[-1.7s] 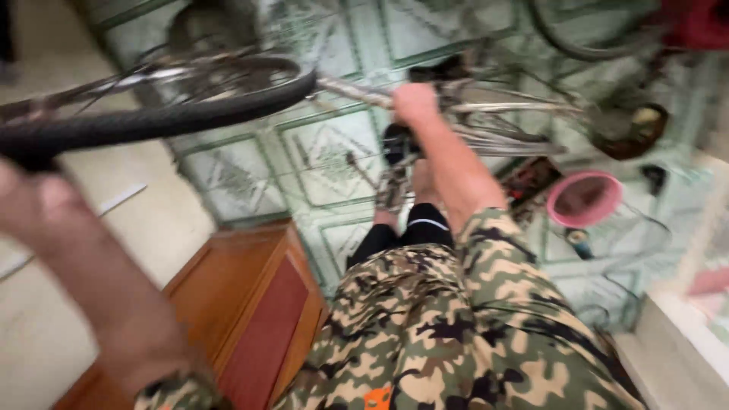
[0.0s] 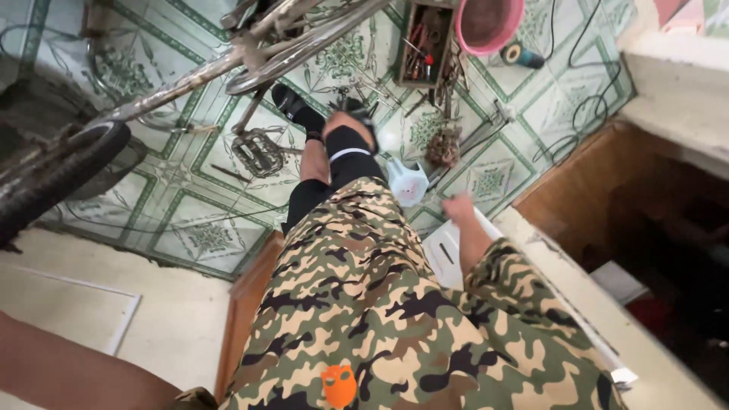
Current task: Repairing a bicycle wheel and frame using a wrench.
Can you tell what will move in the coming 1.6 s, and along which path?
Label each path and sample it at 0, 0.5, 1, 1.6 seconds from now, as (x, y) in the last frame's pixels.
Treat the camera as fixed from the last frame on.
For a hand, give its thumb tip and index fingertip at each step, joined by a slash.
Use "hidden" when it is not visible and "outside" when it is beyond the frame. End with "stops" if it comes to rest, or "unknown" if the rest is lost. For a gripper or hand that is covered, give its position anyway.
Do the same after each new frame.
silver bicycle: hidden hidden (259, 66) (335, 33)
right hand: (443, 200)/(448, 206) (458, 192)/(463, 202) (505, 109)/(510, 107) (443, 170)/(445, 169)

